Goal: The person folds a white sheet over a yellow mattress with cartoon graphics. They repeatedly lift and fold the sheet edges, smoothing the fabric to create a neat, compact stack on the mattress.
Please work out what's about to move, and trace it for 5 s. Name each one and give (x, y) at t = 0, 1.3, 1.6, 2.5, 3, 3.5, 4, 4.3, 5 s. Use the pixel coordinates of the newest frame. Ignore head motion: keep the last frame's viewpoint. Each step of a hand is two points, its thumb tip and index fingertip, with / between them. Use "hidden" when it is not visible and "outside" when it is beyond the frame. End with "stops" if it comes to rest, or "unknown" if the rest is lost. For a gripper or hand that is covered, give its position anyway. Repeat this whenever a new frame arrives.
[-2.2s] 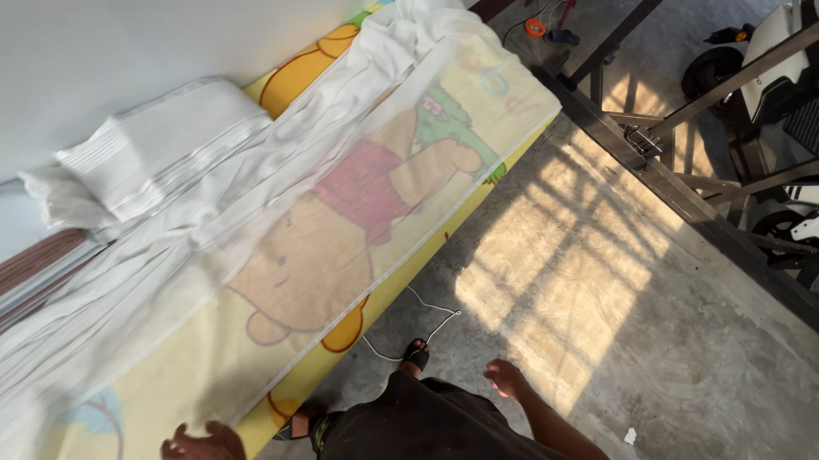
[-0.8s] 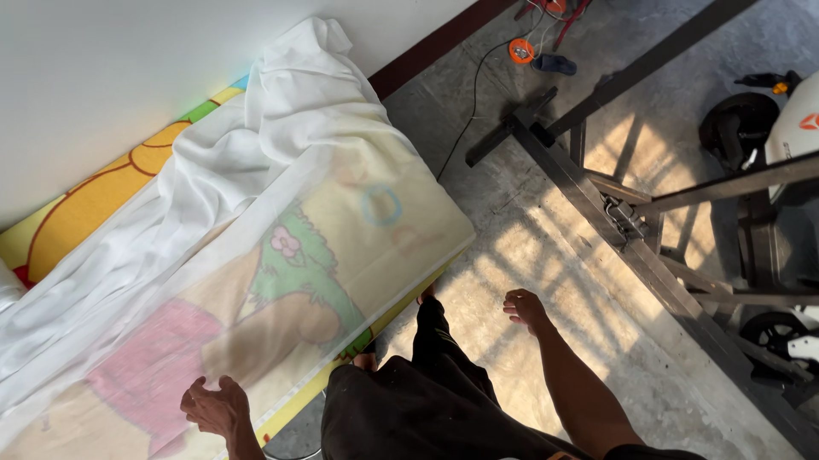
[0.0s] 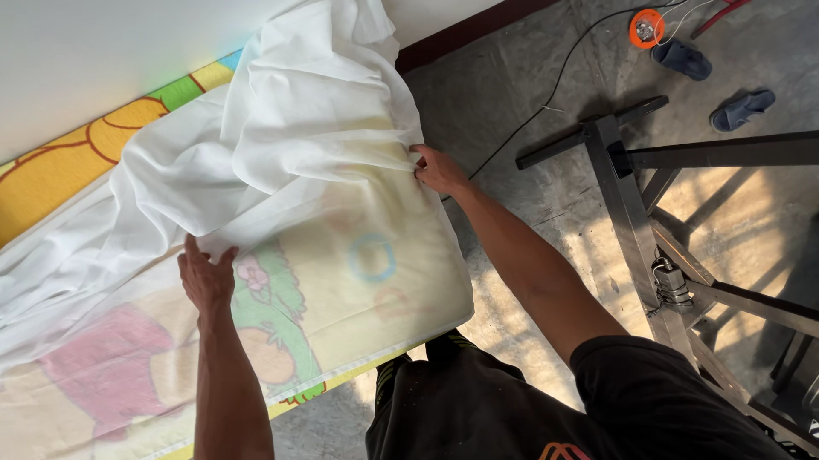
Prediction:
white sheer sheet: (205, 243) (212, 237) (220, 231) (210, 233) (173, 266) (147, 269) (131, 287) (102, 321) (207, 210)
left hand: (233, 256)/(190, 240) (210, 334)/(156, 336) (195, 245)/(174, 234) (209, 352)/(191, 371) (208, 360)/(210, 360) (228, 368)/(230, 366) (218, 389)/(221, 389) (164, 452)/(162, 456) outside
right hand: (420, 171)/(417, 149) (462, 213)/(474, 182) (427, 155)/(420, 151) (459, 235)/(462, 242) (456, 228)/(458, 221) (462, 218)/(465, 212) (469, 204)/(475, 193) (427, 224)/(431, 210) (142, 327)/(137, 316)

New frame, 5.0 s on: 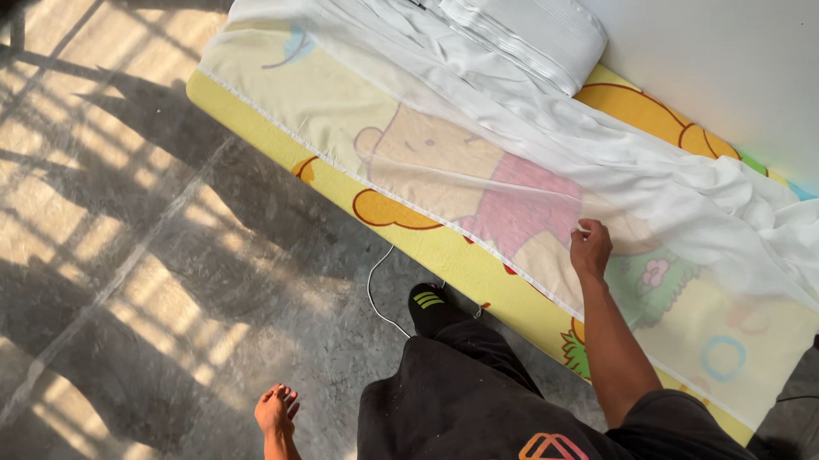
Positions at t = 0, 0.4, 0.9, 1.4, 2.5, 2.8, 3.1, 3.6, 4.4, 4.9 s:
white sheer sheet: (537, 172) (537, 172) (537, 172) (428, 72) (414, 57) (405, 68) (365, 41) outside outside outside
left hand: (281, 375)/(280, 374) (239, 202)/(238, 200) (247, 23)/(247, 18) (272, 0)/outside (266, 37)/(265, 58) (265, 61)/(270, 78) (255, 36)/(271, 51) (245, 8)/(259, 15) (244, 42)/(253, 44) outside
right hand: (574, 229)/(581, 222) (543, 146)/(565, 126) (515, 116)/(543, 100) (388, 45)/(406, 31) outside outside outside outside outside outside

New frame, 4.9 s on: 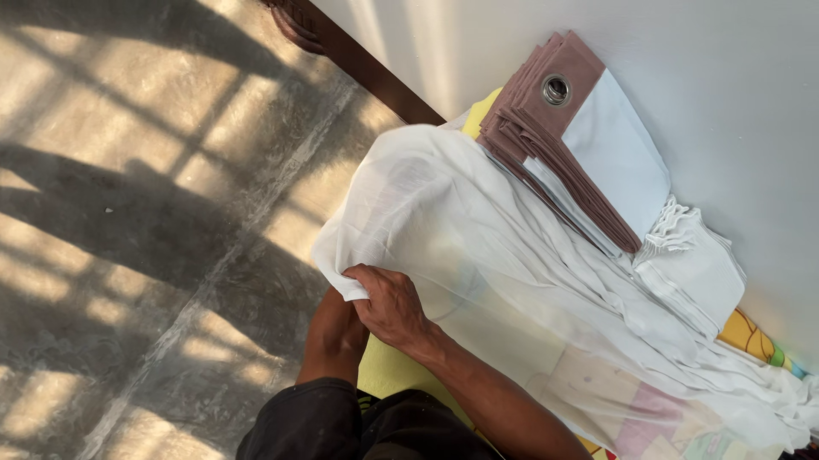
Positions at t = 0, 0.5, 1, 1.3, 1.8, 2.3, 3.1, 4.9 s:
white sheer sheet: (544, 287) (564, 290) (596, 297) (598, 321) (605, 329) (591, 309) (560, 265) (640, 318)
left hand: (403, 197)/(406, 180) (352, 266)/(358, 244) (324, 250)/(332, 245) (337, 269)/(339, 265) (453, 303)/(433, 275) (542, 275)/(546, 262) (552, 338)/(550, 327) (577, 363)/(572, 358)
right hand: (349, 285)/(346, 275) (369, 290)/(368, 262) (522, 388)/(530, 367) (548, 410)/(551, 395) (586, 423)/(598, 408) (624, 424)/(638, 410) (651, 449)/(667, 448) outside

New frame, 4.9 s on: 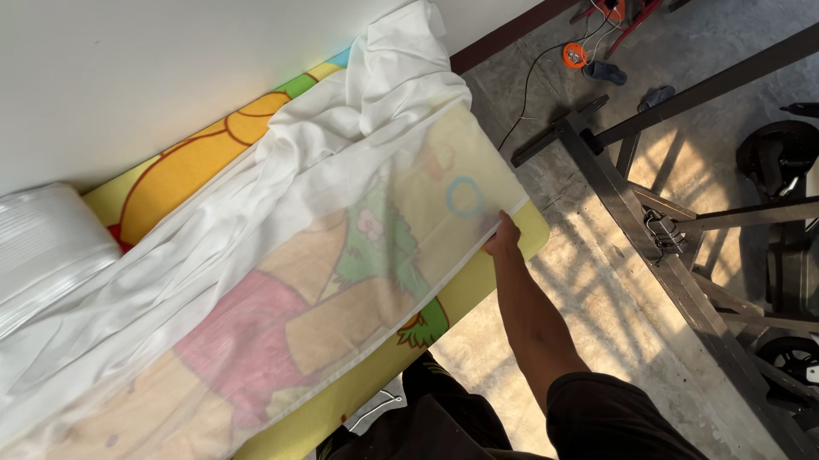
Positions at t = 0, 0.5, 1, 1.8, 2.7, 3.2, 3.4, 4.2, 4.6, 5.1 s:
white sheer sheet: (243, 268) (285, 241) (261, 266) (250, 279) (234, 282) (234, 282) (234, 282) (234, 282) (337, 174) (376, 151)
left hand: (173, 450)/(184, 438) (211, 441)/(219, 427) (225, 454)/(234, 450) (255, 450)/(263, 450) (338, 242)/(323, 233) (380, 181)/(372, 179) (378, 197)/(364, 192) (375, 209)/(358, 205) (383, 210)/(369, 203) (374, 210)/(368, 209)
right hand: (503, 206)/(497, 206) (535, 171)/(529, 170) (512, 182)/(513, 186) (514, 197)/(517, 196) (515, 175)/(514, 173) (473, 147)/(469, 143) (470, 153)/(465, 142) (467, 154)/(459, 150) (451, 147)/(446, 153) (491, 143)/(484, 140)

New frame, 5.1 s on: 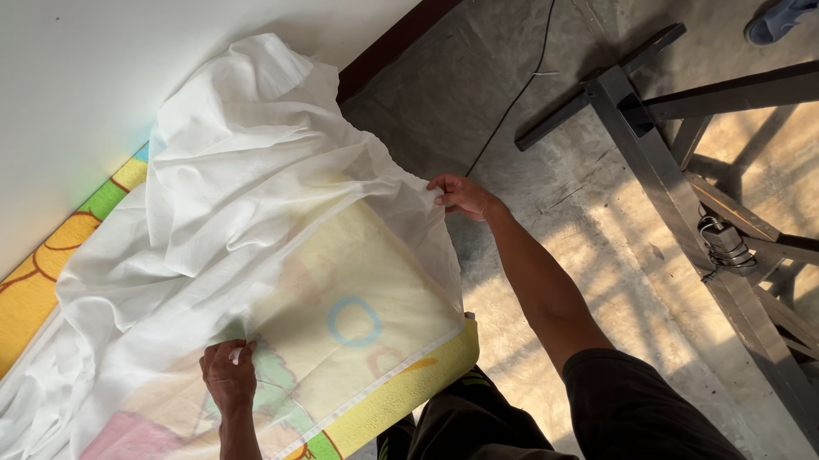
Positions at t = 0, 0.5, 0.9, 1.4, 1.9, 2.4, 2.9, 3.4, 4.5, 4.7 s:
white sheer sheet: (237, 281) (206, 326) (197, 362) (204, 366) (212, 364) (206, 367) (205, 349) (214, 337) (211, 352) (214, 350)
left hand: (252, 345)/(245, 345) (249, 360)/(245, 354) (252, 392)/(249, 386) (294, 430)/(294, 433) (317, 419)/(319, 415) (317, 426)/(316, 426) (329, 414)/(338, 403) (335, 408)/(339, 404) (331, 430)/(346, 423) (332, 426)/(343, 421)
right hand: (435, 202)/(429, 189) (446, 199)/(444, 193) (467, 197)/(466, 190) (485, 212)/(488, 202) (502, 234)/(503, 230) (511, 236)/(507, 232) (485, 255)/(486, 260) (450, 282)/(457, 293) (452, 292)/(452, 303) (447, 292)/(441, 300)

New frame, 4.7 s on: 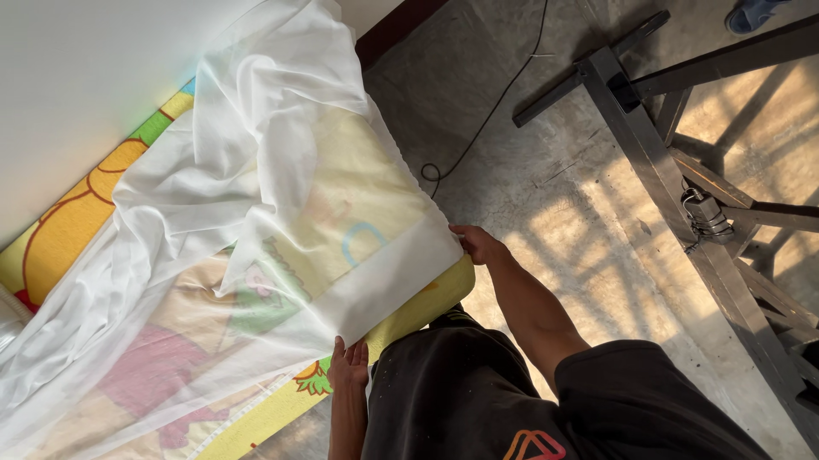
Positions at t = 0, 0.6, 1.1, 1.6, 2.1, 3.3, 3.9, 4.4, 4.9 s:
white sheer sheet: (230, 256) (217, 287) (216, 292) (220, 283) (219, 276) (222, 277) (226, 279) (230, 273) (212, 267)
left hand: (335, 338)/(345, 339) (338, 339)/(340, 340) (334, 339)/(332, 345) (333, 330)/(335, 334) (331, 339)/(335, 342) (341, 341)/(343, 340) (348, 343)/(349, 346) (353, 336)/(354, 337) (290, 331)/(292, 325)
right hand: (448, 221)/(441, 232) (471, 206)/(478, 193) (464, 200)/(466, 194) (469, 189)/(471, 188) (473, 190)/(474, 192) (469, 186)/(474, 189) (476, 198)/(479, 197) (479, 201)/(481, 197) (461, 154)/(459, 147)

